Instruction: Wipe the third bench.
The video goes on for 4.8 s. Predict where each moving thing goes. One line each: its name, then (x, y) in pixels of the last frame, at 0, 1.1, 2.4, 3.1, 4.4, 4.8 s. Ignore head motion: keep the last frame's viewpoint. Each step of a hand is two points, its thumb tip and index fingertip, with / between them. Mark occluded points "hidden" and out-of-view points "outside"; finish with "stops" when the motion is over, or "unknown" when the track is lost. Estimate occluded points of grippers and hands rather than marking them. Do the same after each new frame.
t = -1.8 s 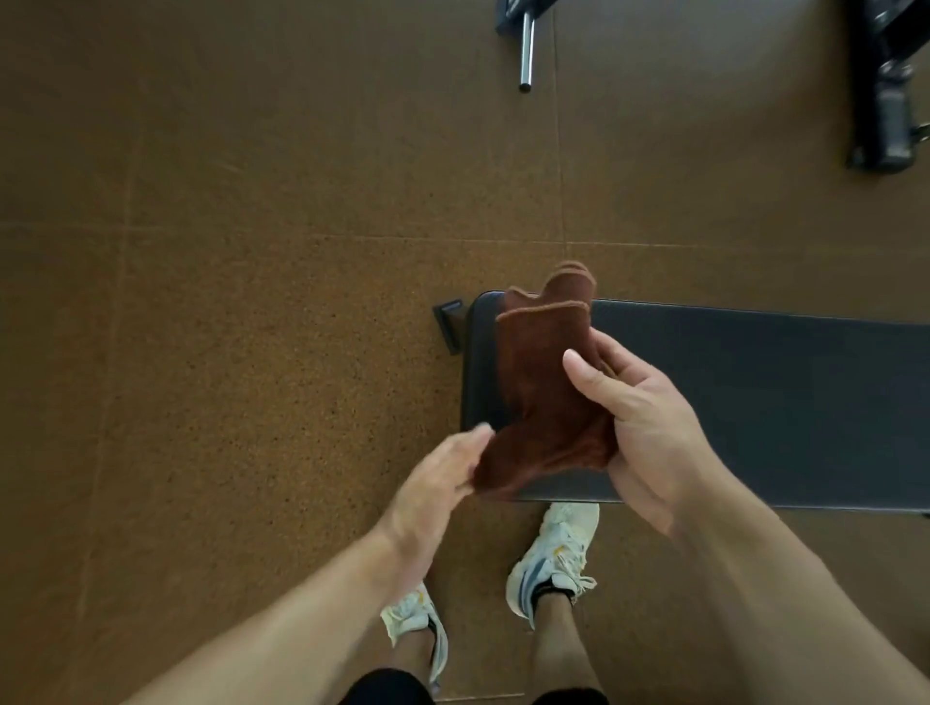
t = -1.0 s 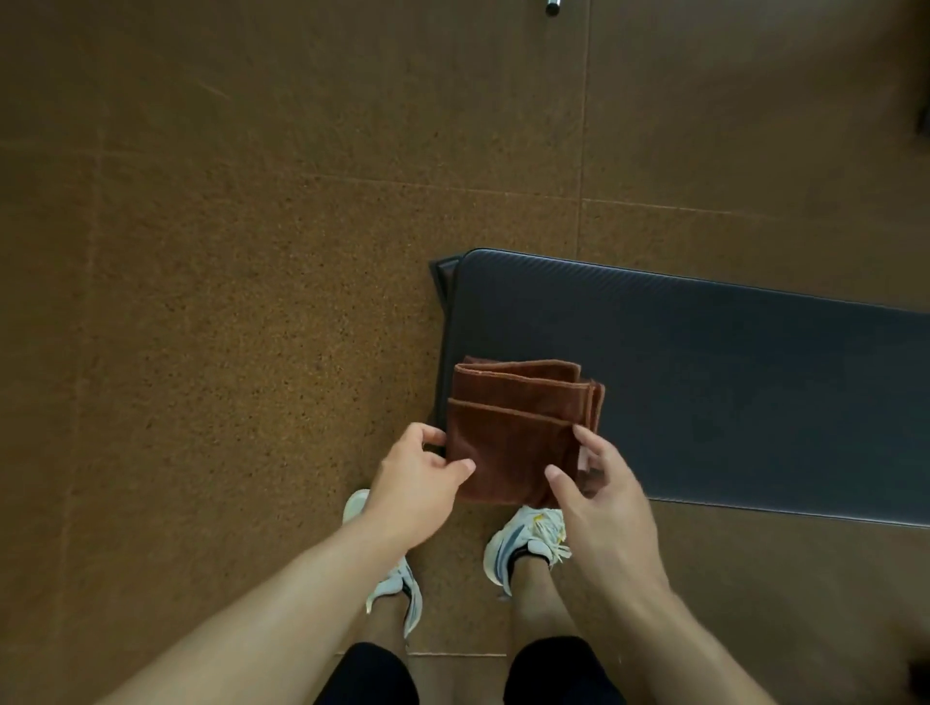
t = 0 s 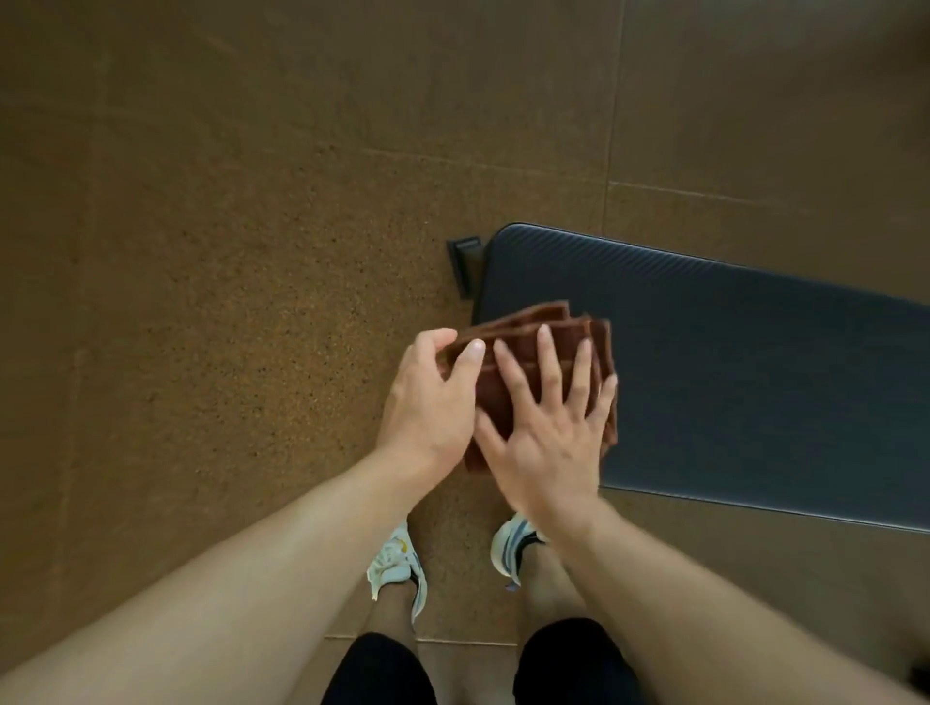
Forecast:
brown folded towel: (532, 382) (663, 437) (570, 337) (810, 447) (896, 372) (922, 487)
left hand: (469, 334)/(451, 318) (601, 366)/(490, 300) (421, 422)/(383, 405) (711, 462)/(671, 360) (809, 477)/(685, 359) (816, 477)/(692, 356)
right hand: (475, 411)/(502, 345) (620, 444)/(659, 400) (501, 376)/(532, 296) (759, 432)/(805, 390) (849, 393)/(860, 335) (869, 508)/(899, 452)

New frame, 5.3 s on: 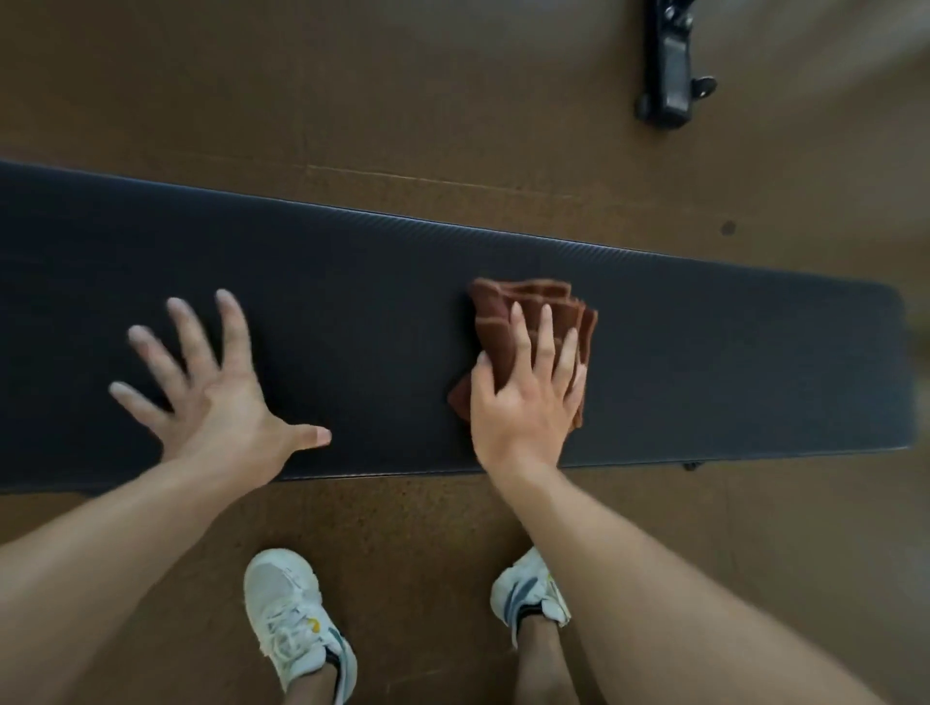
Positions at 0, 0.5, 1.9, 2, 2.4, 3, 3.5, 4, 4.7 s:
brown folded towel: (527, 349) (573, 267) (653, 416) (657, 403) (537, 320) (766, 284) (796, 350) (860, 412) (901, 415)
left hand: (356, 443)/(232, 288) (492, 447)/(465, 302) (558, 451)/(543, 307) (559, 448)/(545, 308) (499, 492)/(451, 441) (741, 377)/(741, 311) (777, 365)/(772, 309) (819, 358)/(834, 292) (845, 394)/(839, 280)
right hand: (482, 352)/(516, 304) (536, 264)/(556, 224) (629, 461)/(634, 395) (633, 438)/(633, 378) (498, 371)/(487, 312) (734, 275)/(736, 241) (776, 357)/(770, 316) (843, 423)/(832, 387) (887, 433)/(898, 397)

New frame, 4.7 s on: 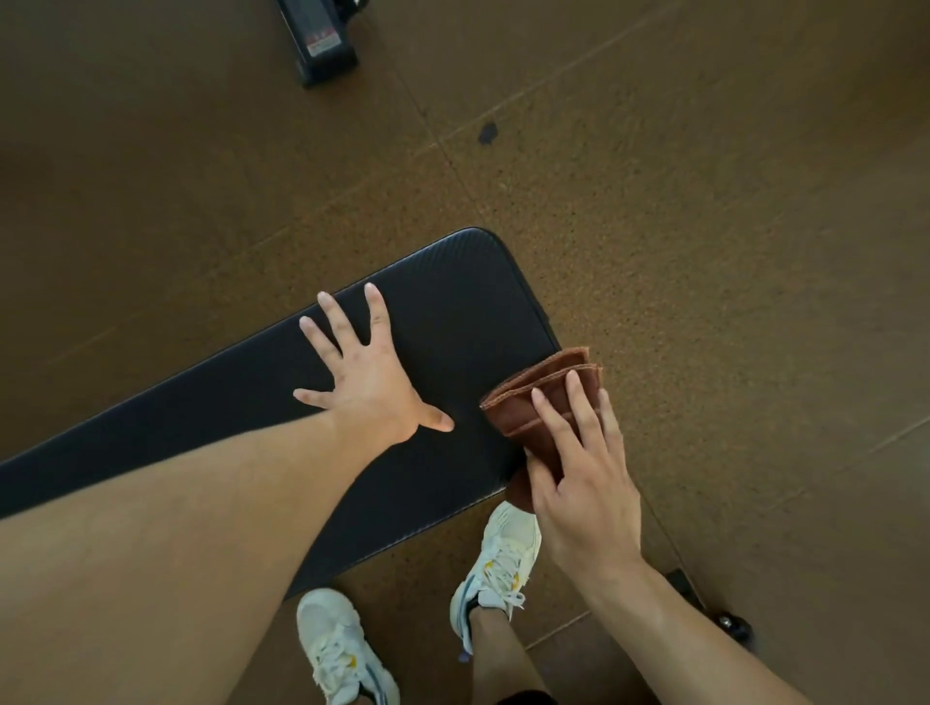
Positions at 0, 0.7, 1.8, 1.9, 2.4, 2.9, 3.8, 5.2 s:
brown folded towel: (546, 414) (425, 523) (450, 400) (449, 397) (446, 330) (451, 354) (154, 491) (448, 422)
left hand: (448, 427)/(366, 284) (430, 445)/(426, 394) (345, 506)/(289, 348) (341, 529)/(293, 352) (341, 541)/(301, 359) (343, 538)/(303, 361) (45, 581)/outside (256, 491)/(229, 419)
right hand: (528, 453)/(534, 389) (461, 467)/(400, 450) (415, 387)/(490, 339) (413, 381)/(490, 332) (418, 310)/(445, 250) (401, 344)/(441, 274) (87, 474)/(103, 410) (409, 427)/(455, 377)

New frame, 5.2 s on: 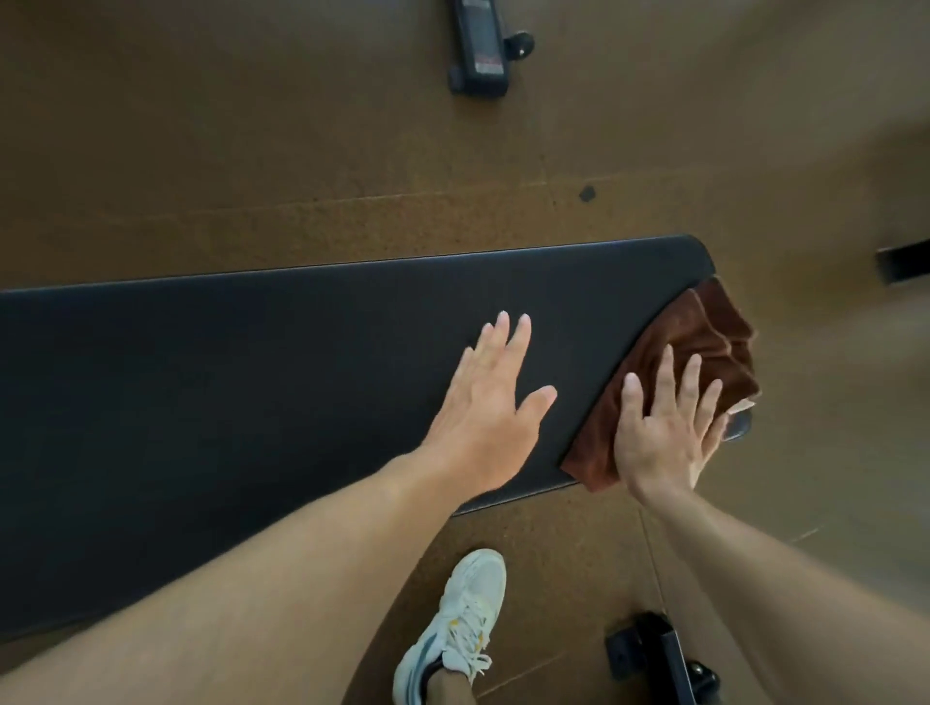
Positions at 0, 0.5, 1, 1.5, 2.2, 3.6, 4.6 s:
brown folded towel: (668, 381) (200, 404) (167, 385) (521, 371) (29, 414) (264, 429) outside
left hand: (547, 379)/(525, 309) outside (141, 464)/(72, 326) (224, 499)/(79, 338) outside outside outside
right hand: (636, 376)/(673, 348) (131, 393)/(186, 327) (108, 392)/(105, 328) (485, 370)/(511, 324) outside/(41, 344) (211, 432)/(279, 386) outside

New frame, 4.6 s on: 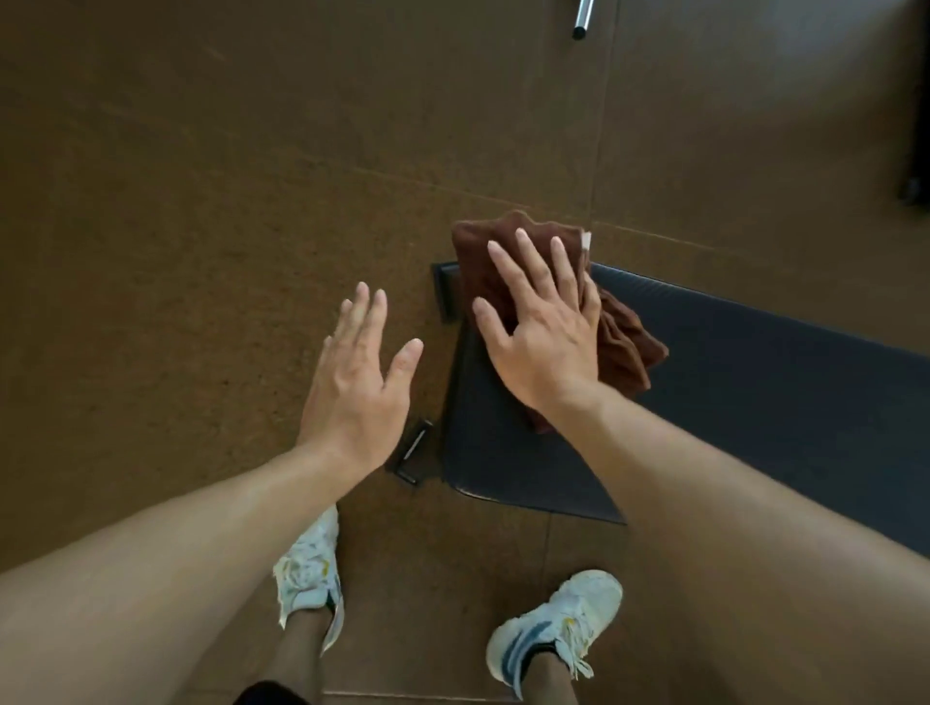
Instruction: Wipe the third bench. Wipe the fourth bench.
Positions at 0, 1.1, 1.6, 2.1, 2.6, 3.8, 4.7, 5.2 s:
brown folded towel: (549, 313) (820, 506) hidden hidden hidden hidden outside outside
left hand: (413, 338)/(378, 284) (664, 665)/(583, 599) unknown
right hand: (483, 298)/(494, 242) (833, 611)/(796, 530) unknown

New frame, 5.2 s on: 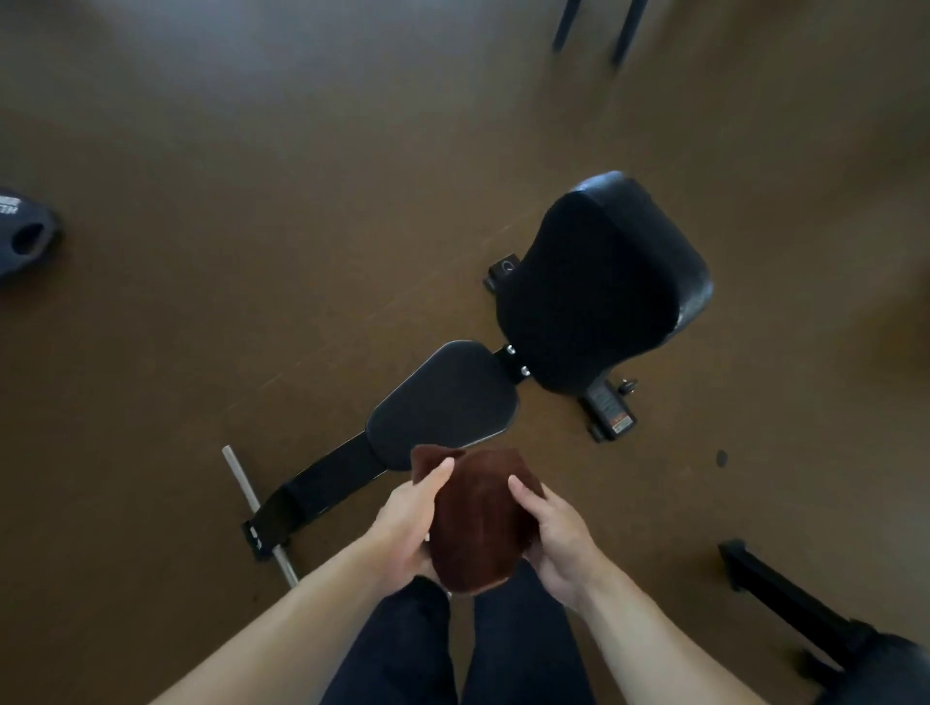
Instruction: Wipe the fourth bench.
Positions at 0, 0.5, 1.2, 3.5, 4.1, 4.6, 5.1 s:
brown folded towel: (477, 515) (463, 386) (452, 359) (484, 429) (476, 366) (406, 387) (419, 416)
left hand: (449, 460)/(456, 478) (410, 423)/(378, 398) (409, 392)/(377, 391) (444, 406)/(383, 385) (445, 406)/(383, 383) (385, 423)/(372, 397) (383, 443)/(365, 401)
right hand: (509, 478)/(498, 480) (487, 387)/(514, 371) (424, 370)/(435, 340) (495, 415)/(521, 429) (458, 361)/(470, 338) (371, 395)/(378, 392) (414, 441)/(403, 413)

